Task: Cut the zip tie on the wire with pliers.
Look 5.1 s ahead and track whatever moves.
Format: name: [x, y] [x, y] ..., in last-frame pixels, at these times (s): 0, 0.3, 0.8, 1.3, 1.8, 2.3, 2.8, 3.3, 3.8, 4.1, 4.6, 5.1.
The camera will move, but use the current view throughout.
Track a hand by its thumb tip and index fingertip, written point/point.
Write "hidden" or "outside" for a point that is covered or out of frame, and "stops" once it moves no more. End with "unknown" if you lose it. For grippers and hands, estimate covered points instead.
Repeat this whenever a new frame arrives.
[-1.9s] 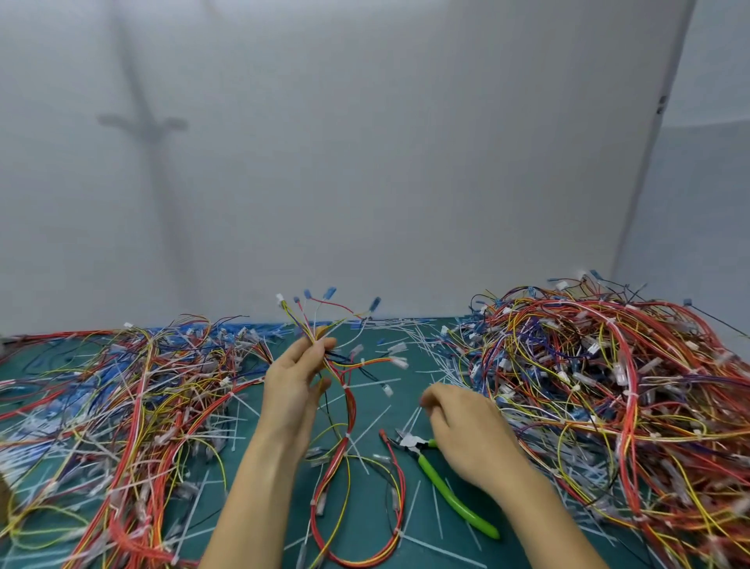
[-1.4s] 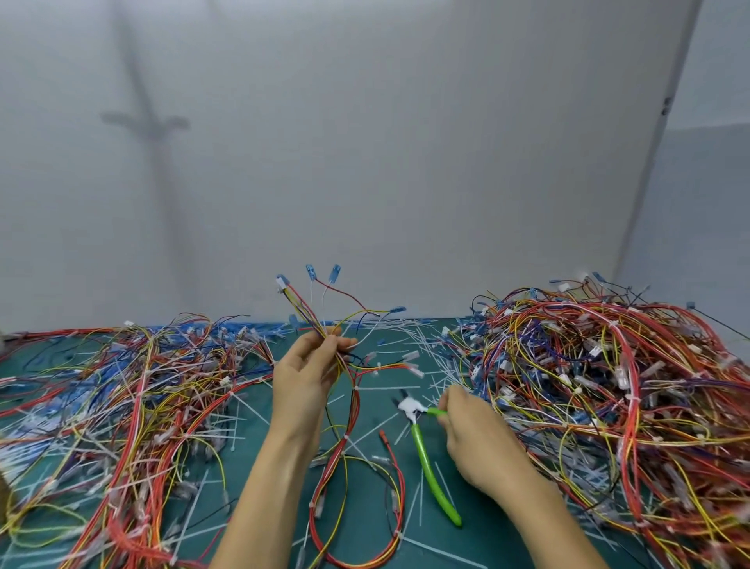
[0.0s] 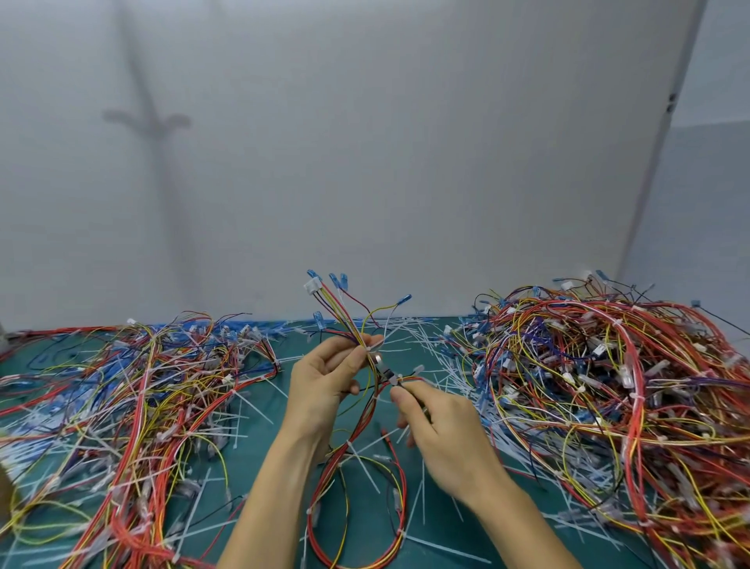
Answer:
multicolored wire harness with connectors: [368, 411] [368, 413] [368, 411] [368, 412] [371, 410] [377, 412] [380, 423] [382, 424] [356, 410] [355, 412] [333, 421] [176, 216]
green-handled cutting pliers: [401, 389] [398, 382] [398, 381] [397, 381] [401, 376] [434, 384] [443, 379] [448, 380] [455, 377] [456, 379] [436, 401] [431, 424]
left hand: [366, 350]/[369, 340] [368, 350]/[373, 338] [370, 352]/[374, 340] [373, 353]/[376, 342] [375, 354]/[379, 346] [371, 363]/[377, 338] [417, 391]/[382, 321] [408, 382]/[411, 365] [357, 354]/[361, 329] [354, 355]/[356, 329] [362, 359]/[318, 315] [178, 217]/[164, 178]
right hand: [395, 386]/[391, 407] [399, 380]/[389, 407] [399, 381]/[387, 404] [401, 382]/[390, 407] [405, 376]/[398, 413] [403, 385]/[413, 381] [416, 386]/[422, 377] [420, 384]/[427, 374] [434, 372]/[435, 363] [436, 372]/[438, 367] [418, 390]/[437, 386] [413, 416]/[433, 407]

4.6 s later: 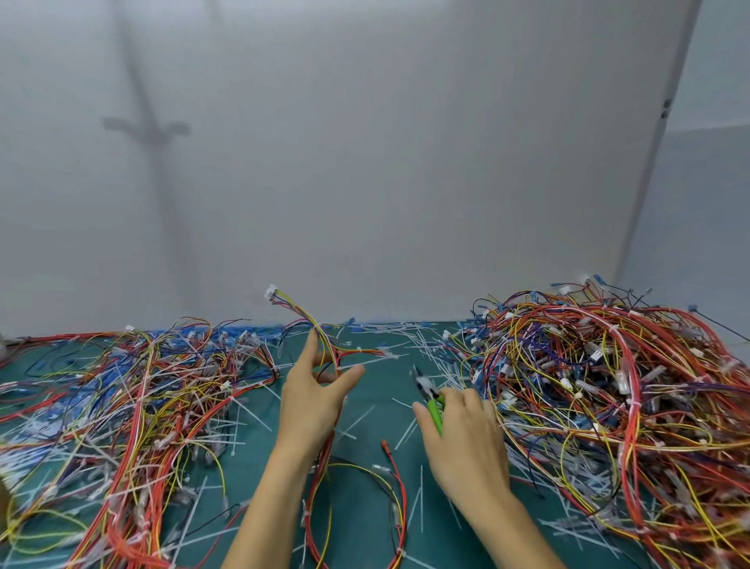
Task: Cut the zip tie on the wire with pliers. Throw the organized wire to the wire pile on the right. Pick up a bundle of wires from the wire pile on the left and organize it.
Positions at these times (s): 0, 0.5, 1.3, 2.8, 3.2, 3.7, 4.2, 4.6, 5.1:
multicolored wire harness with connectors: [330, 428] [174, 225] hidden hidden hidden hidden hidden hidden hidden
green-handled cutting pliers: [434, 407] [428, 431] [428, 430] [429, 429] [430, 427] [430, 429] [440, 451] stops
multicolored wire harness with connectors: hidden hidden hidden [157, 383] [154, 393] [133, 273] [266, 252] [373, 317] [357, 326]
left hand: [359, 365]/[316, 322] [176, 226]/[163, 187] [84, 377]/[82, 357] [178, 361]/[163, 373] [168, 372]/[143, 375] [151, 207]/[147, 223] [275, 155]/[284, 162] [399, 291]/[418, 281] [295, 372]/[299, 386]
right hand: [416, 397]/[435, 393] [411, 423]/[432, 414] [409, 424]/[429, 412] [411, 426]/[427, 413] [413, 424]/[427, 412] [415, 424]/[428, 412] [404, 384]/[409, 360] [360, 305]/[357, 310] [373, 288]/[367, 279]

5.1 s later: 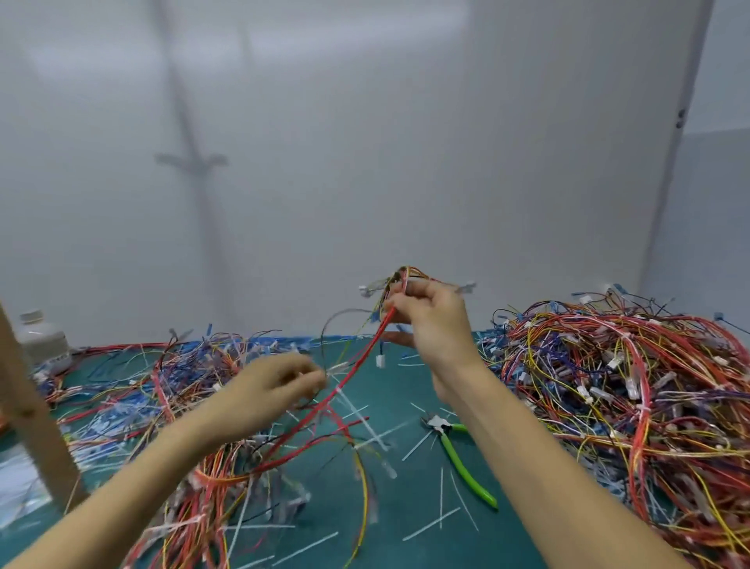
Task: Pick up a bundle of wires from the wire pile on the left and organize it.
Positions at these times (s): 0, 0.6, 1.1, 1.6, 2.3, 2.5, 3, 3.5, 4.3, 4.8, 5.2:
multicolored wire harness with connectors: [377, 334] [429, 291] [401, 311] [391, 335] [383, 360] [407, 363] [375, 337] [429, 350] [485, 275] [508, 292] [471, 308]
left hand: [323, 376]/[327, 388] [287, 382]/[297, 373] [285, 331]/[282, 339] [367, 392]/[389, 355] [336, 334]/[337, 328] [374, 379]/[355, 365] [307, 275]/[312, 284] [377, 382]/[386, 383] [352, 414]/[342, 392] [249, 457]/[252, 471] [391, 370]/[403, 342]
right hand: [391, 299]/[386, 291] [474, 231]/[467, 219] [425, 261]/[421, 258] [413, 280]/[411, 278] [396, 336]/[397, 338] [424, 305]/[425, 308] [410, 340]/[410, 347] [480, 282]/[482, 292] [578, 199]/[585, 208] [602, 212]/[609, 222] [530, 221]/[534, 231]

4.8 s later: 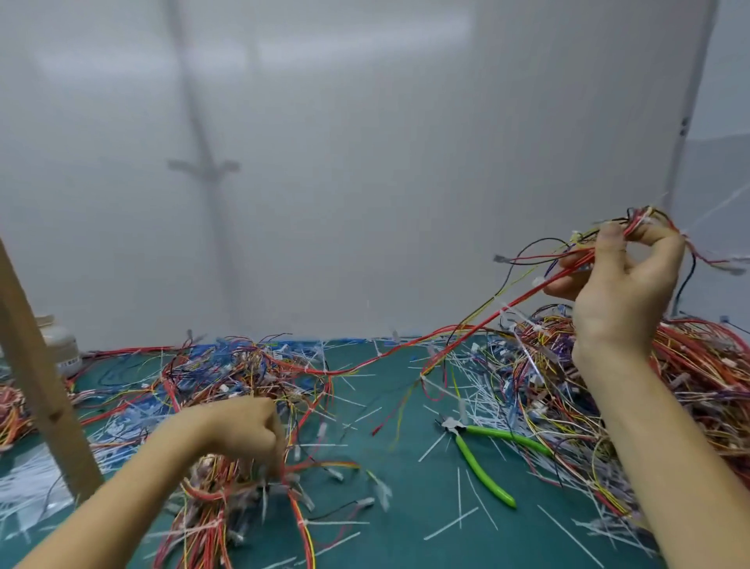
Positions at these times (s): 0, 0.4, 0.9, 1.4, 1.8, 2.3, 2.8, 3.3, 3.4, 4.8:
multicolored wire harness with connectors: [527, 296] [494, 312] [483, 327] [427, 337] [462, 311] [468, 327] [474, 327] [484, 334] [488, 333] [529, 281]
left hand: [272, 458]/[275, 473] [412, 372]/[422, 345] [396, 337]/[399, 340] [383, 294]/[387, 301] [353, 308]/[355, 312] [424, 338]/[419, 340] [412, 342]/[420, 341] [432, 356]/[428, 379] [425, 345]/[426, 367] [300, 448]/[293, 459]
right hand: [621, 219]/[628, 229] [552, 228]/[556, 237] [549, 239]/[550, 248] [447, 287]/[445, 293] [539, 251]/[536, 254] [513, 265]/[510, 274] [505, 266]/[505, 263] [511, 264]/[512, 264] [520, 268]/[518, 268] [631, 171]/[631, 168]

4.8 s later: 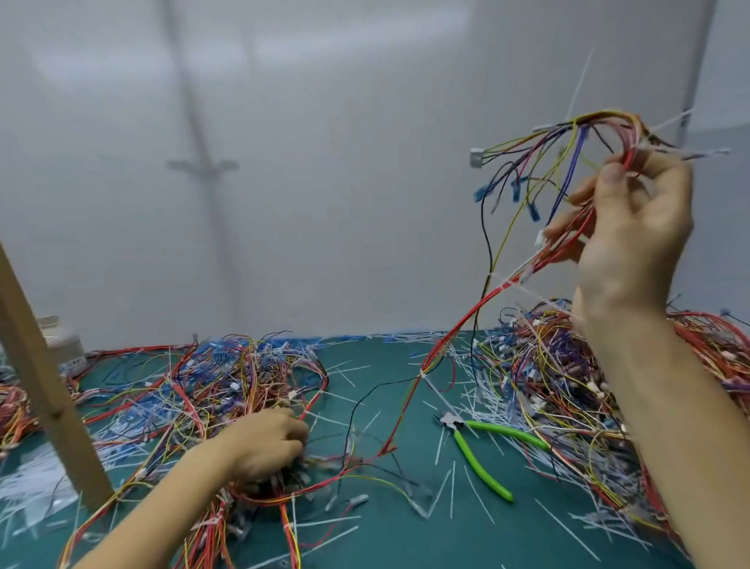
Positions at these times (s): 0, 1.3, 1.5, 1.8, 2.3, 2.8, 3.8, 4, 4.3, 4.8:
multicolored wire harness with connectors: [521, 276] [460, 291] [461, 339] [430, 353] [433, 364] [430, 369] [459, 369] [458, 374] [423, 359] [445, 360]
left hand: [298, 445]/[292, 455] [391, 334]/[413, 334] [341, 349]/[346, 332] [424, 308]/[434, 331] [435, 359]/[422, 338] [432, 366]/[430, 334] [472, 381]/[479, 372] [462, 392]/[462, 359] [410, 341]/[423, 325] [425, 370]/[436, 334]
right hand: [621, 164]/[621, 161] [511, 211]/[512, 207] [475, 271]/[471, 271] [429, 355]/[426, 350] [441, 392]/[428, 388] [440, 395]/[426, 391] [467, 360]/[455, 342] [462, 359]/[452, 337] [419, 407]/[413, 383] [446, 381]/[443, 366]

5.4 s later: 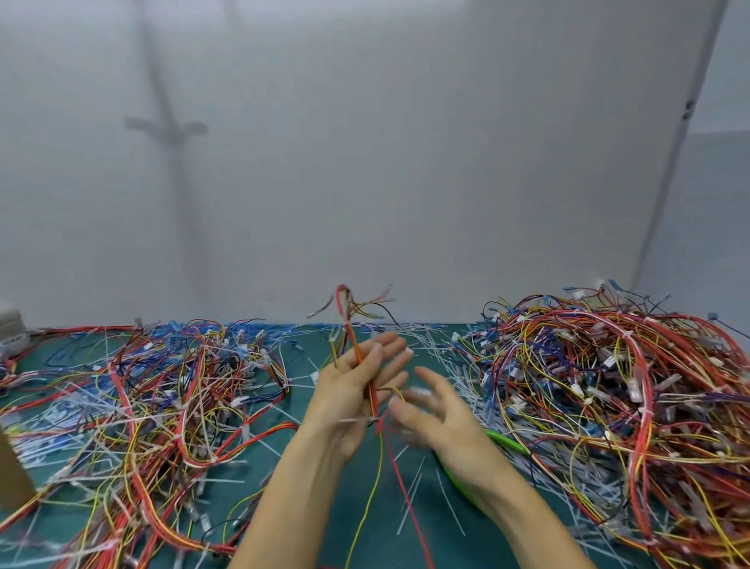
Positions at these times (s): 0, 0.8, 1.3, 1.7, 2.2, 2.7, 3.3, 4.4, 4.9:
multicolored wire harness with connectors: [361, 358] [395, 316] [437, 298] [427, 298] [361, 344] [420, 355] [412, 393] [439, 397] [416, 412]
left hand: [383, 346]/[397, 336] [398, 347]/[426, 355] [356, 404]/[365, 409] [294, 378]/[305, 393] [384, 354]/[386, 339] [416, 410]/[439, 388] [400, 367]/[407, 377] [429, 421]/[444, 386] [356, 346]/[341, 376]
right hand: [391, 407]/[404, 366] [433, 366]/[416, 378] [496, 345]/[478, 344] [449, 358]/[437, 370] [384, 423]/[378, 429] [432, 365]/[429, 346] [415, 415]/[412, 402] [458, 352]/[459, 343] [448, 364]/[450, 360]

